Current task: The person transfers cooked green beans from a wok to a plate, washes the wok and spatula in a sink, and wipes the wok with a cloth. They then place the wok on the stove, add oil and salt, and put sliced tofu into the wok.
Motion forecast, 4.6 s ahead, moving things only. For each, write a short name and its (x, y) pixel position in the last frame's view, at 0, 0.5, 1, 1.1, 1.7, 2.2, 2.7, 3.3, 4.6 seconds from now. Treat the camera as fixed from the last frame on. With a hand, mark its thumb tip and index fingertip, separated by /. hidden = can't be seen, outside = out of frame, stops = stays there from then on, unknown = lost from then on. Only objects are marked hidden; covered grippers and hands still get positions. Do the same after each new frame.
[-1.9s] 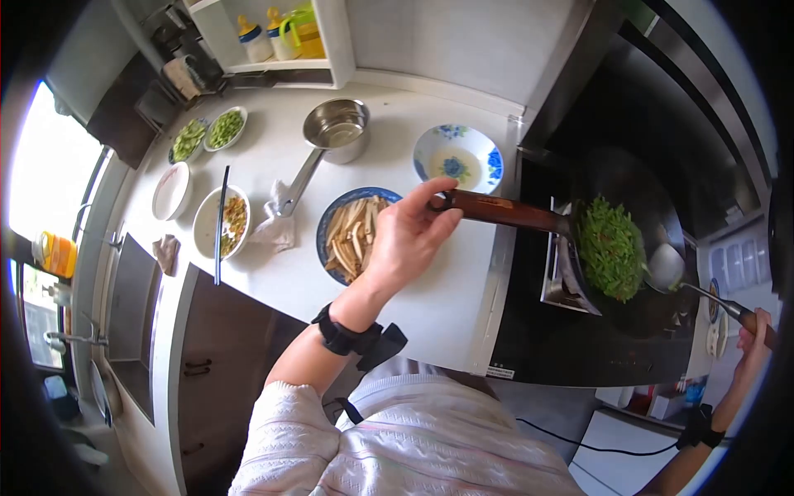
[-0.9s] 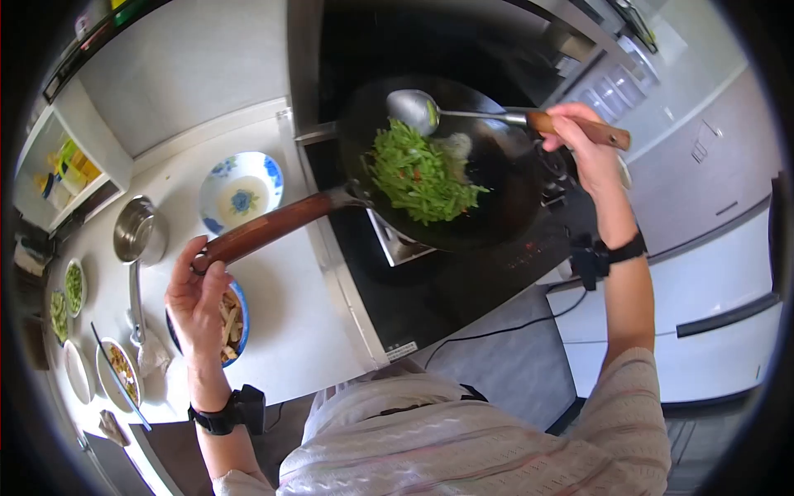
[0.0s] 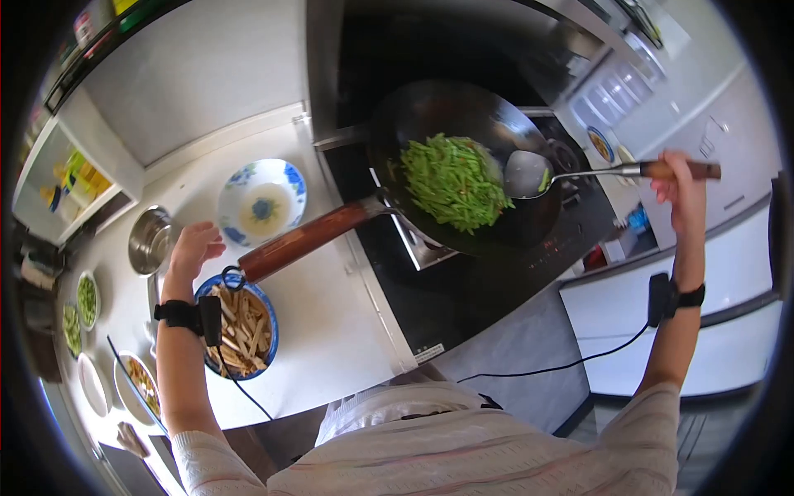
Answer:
metal spatula with wooden handle: (608, 171) (567, 149) (557, 183) (561, 186) (477, 242) stops
white bowl with blue flowers: (263, 202) (263, 202) (247, 200) (236, 198) (154, 281) (89, 386) (65, 348) (59, 327) (54, 306)
left hand: (214, 229)/(218, 225) (232, 225)/(240, 220) (216, 232)/(219, 225) (206, 229)/(214, 217) (134, 317)/(141, 296) (95, 418)/(94, 405) (68, 371)/(69, 367) (56, 341)/(57, 339) (45, 310)/(40, 311)
right hand: (666, 153)/(659, 158) (616, 144)/(611, 146) (624, 187)/(617, 182) (632, 198)/(626, 191) (482, 302)/(486, 284) (532, 292)/(526, 267) (464, 362)/(456, 348) (435, 369)/(428, 358) (425, 372)/(423, 364)

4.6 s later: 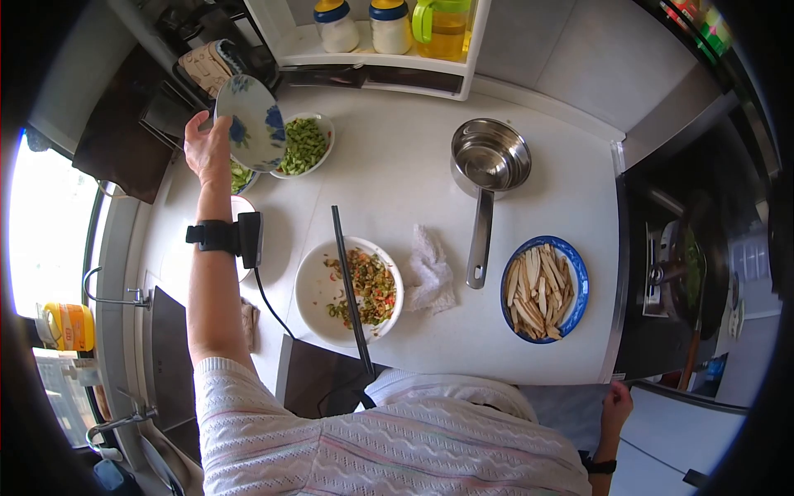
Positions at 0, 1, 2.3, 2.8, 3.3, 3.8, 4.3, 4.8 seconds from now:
metal spatula with wooden handle: (698, 325) (698, 325) (698, 325) (698, 325) (698, 325) (698, 323) (751, 316) (731, 297)
white bowl with blue flowers: (251, 123) (249, 117) (255, 158) (600, 361) (607, 327) (608, 320) stops
left hand: (225, 118)/(205, 114) (231, 118)/(209, 107) (212, 203)/(226, 199) (584, 374)/(584, 353) (594, 343)/(595, 332) (557, 327)/(563, 324) (604, 328)/(603, 317) (666, 283)/(657, 259)
right hand: (611, 392)/(613, 385) (608, 396)/(610, 390) (635, 394)/(638, 386) (699, 379)/(702, 373) (700, 366)/(706, 356) (686, 364)/(693, 354) unknown

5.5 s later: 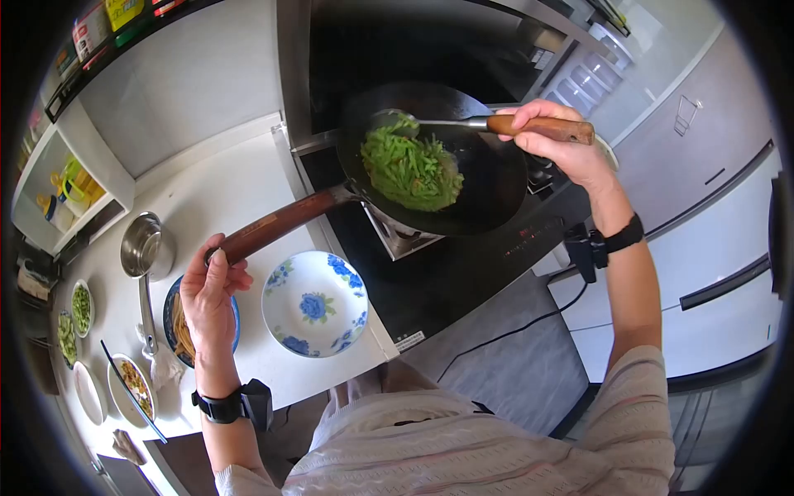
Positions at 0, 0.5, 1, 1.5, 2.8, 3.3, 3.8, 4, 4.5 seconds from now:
metal spatula with wooden handle: (471, 123) (479, 109) (514, 127) (518, 167) (520, 178) (539, 183) (545, 186) (539, 182) (534, 138)
left hand: (217, 253)/(224, 236) (217, 255)/(224, 238) (218, 254)/(225, 237) (216, 256)/(222, 236) (216, 255)/(223, 237) (217, 257)/(224, 237) (218, 258)/(225, 238) (221, 262)/(223, 245) (226, 262)/(227, 255)
right hand: (526, 129)/(522, 120) (528, 76)/(519, 72) (574, 107)/(562, 101) (582, 155)/(574, 155) (576, 188)/(572, 182) (603, 198)/(597, 193) (605, 212)/(602, 204) (599, 194)/(595, 189) (591, 147)/(586, 140)

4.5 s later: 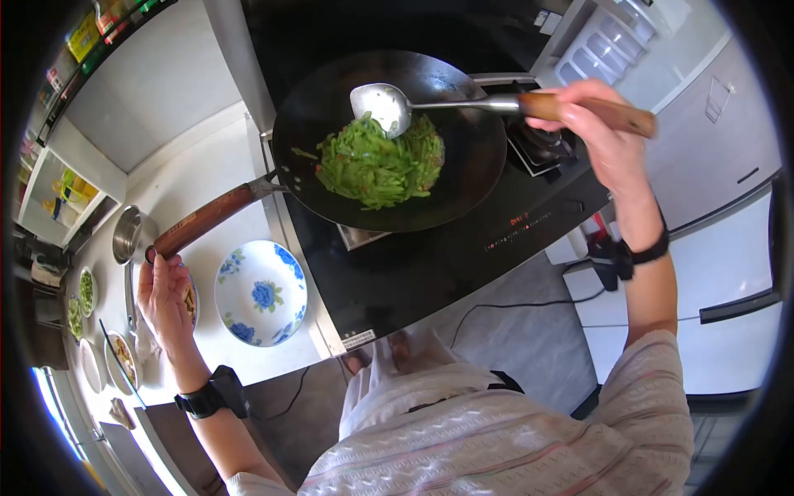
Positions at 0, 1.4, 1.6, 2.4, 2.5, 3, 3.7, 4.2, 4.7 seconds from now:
metal spatula with wooden handle: (494, 104) (395, 72) (381, 63) (448, 79) (514, 71) (502, 75) (492, 125) (497, 108) (468, 76)
right hand: (563, 110)/(556, 100) (464, 68)/(457, 58) outside (510, 25)/(500, 24) (580, 8)/(569, 11) (567, 40)/(559, 40) (567, 106)/(561, 105) (574, 96)/(566, 94) (530, 64)/(526, 61)

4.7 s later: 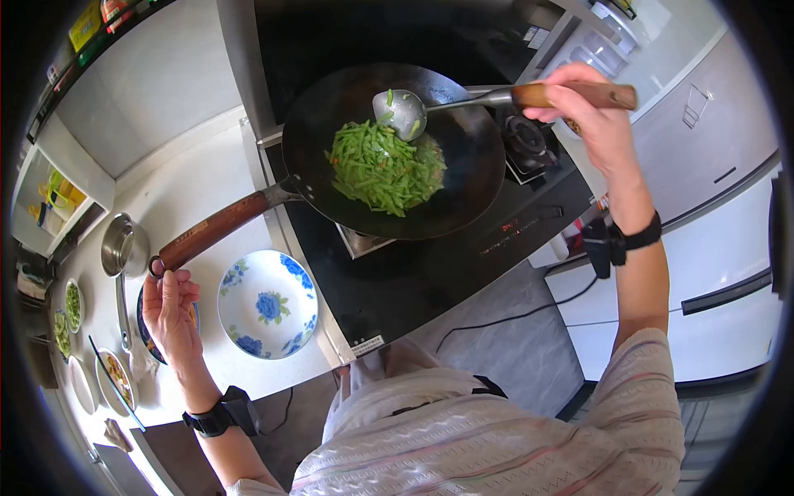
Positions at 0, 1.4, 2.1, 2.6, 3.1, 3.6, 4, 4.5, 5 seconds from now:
metal spatula with wooden handle: (494, 98) (500, 167) (544, 165) (557, 113) (501, 122) (451, 150) (489, 137) (514, 100) (558, 105)
white bowl with blue flowers: (267, 305) (305, 257) (346, 144) (345, 148) (272, 215) (248, 268) (280, 226) (339, 147) (336, 150)
left hand: (164, 276)/(166, 265) (252, 305)/(262, 280) (314, 166)/(325, 168) (307, 184)/(322, 181) (216, 274)/(229, 242) (198, 320)/(206, 291) (222, 268)/(243, 252) (297, 164)/(310, 170) (290, 172)/(310, 174)
right hand: (549, 92)/(544, 88) (575, 174)/(560, 168) (616, 215)/(614, 202) (638, 166)/(633, 148) (559, 133)/(554, 123) (519, 138)/(508, 139) (566, 136)/(553, 134) (629, 111)/(612, 106) (667, 178)/(665, 156)

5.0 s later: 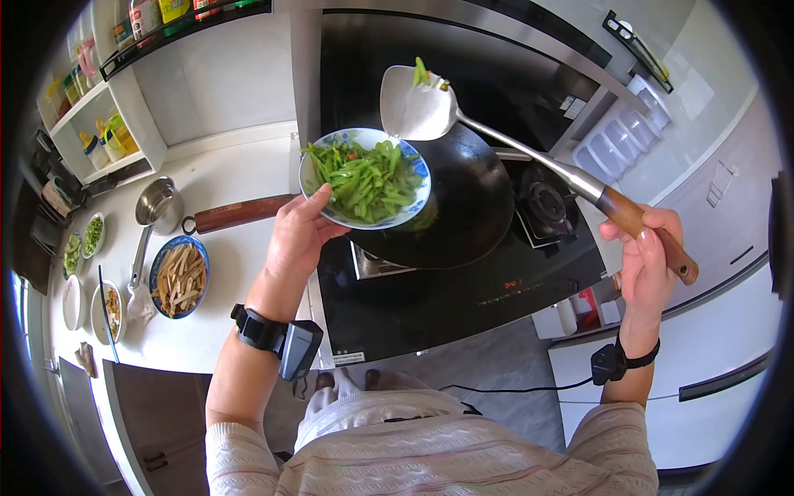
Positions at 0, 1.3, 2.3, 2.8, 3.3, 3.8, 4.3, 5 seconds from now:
metal spatula with wooden handle: (546, 164) (481, 154) (464, 193) (510, 137) (519, 159) (511, 224) (496, 199) (488, 198)
white bowl with blue flowers: (365, 179) (316, 209) (294, 259) (331, 198) (356, 189) (356, 219) (316, 266) (263, 321)
left hand: (321, 184)/(338, 191) (248, 222)/(266, 209) (228, 279)/(243, 262) (274, 207)/(293, 204) (308, 193)/(325, 198) (301, 231)/(318, 227) (262, 283)/(279, 274) (242, 342)/(250, 334)
right hand: (645, 235)/(645, 214) (516, 183)/(516, 173) (535, 186)/(521, 188) (607, 141)/(594, 139) (633, 202)/(628, 186) (610, 322)/(620, 315) (621, 242)/(617, 227) (564, 207)/(561, 197)

